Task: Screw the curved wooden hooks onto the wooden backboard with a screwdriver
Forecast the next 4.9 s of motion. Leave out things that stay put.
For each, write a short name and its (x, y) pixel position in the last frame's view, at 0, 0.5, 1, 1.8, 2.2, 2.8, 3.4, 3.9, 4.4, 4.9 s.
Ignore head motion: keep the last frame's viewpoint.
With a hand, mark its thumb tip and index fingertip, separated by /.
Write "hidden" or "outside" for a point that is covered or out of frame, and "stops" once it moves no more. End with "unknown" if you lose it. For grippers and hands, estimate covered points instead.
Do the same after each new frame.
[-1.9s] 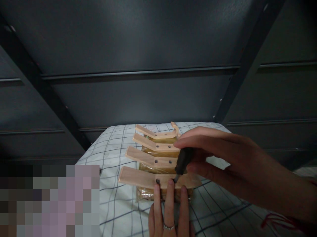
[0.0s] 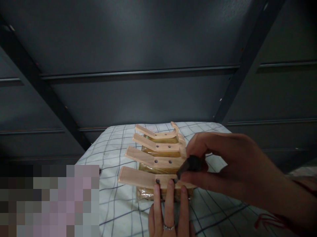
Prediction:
black-handled screwdriver: (185, 169) (181, 164) (183, 164) (185, 167) (184, 170) (181, 167) (181, 164) (184, 166) (184, 160) (183, 165)
right hand: (180, 173)/(194, 172) (187, 154)/(173, 154) (176, 164)/(177, 158) (184, 166)/(181, 167) (182, 174)/(177, 163) (183, 162)/(172, 161) (185, 156)/(170, 158) (182, 161)/(177, 163) (174, 161)/(176, 154) (178, 169)/(177, 159)

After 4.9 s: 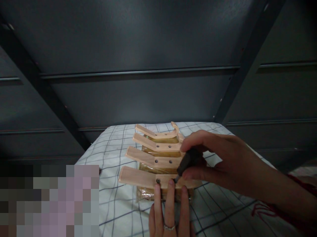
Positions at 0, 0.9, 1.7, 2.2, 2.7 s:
black-handled screwdriver: (184, 165) (203, 124) (200, 127) (176, 138) (140, 129)
left hand: (180, 213)/(185, 189) (170, 194)/(169, 176) (163, 195)/(166, 176) (133, 172)/(131, 150) (111, 155)/(118, 143)
right hand: (179, 169)/(178, 159) (205, 117)/(202, 105) (206, 121)/(203, 113) (187, 136)/(186, 131) (142, 126)/(143, 121)

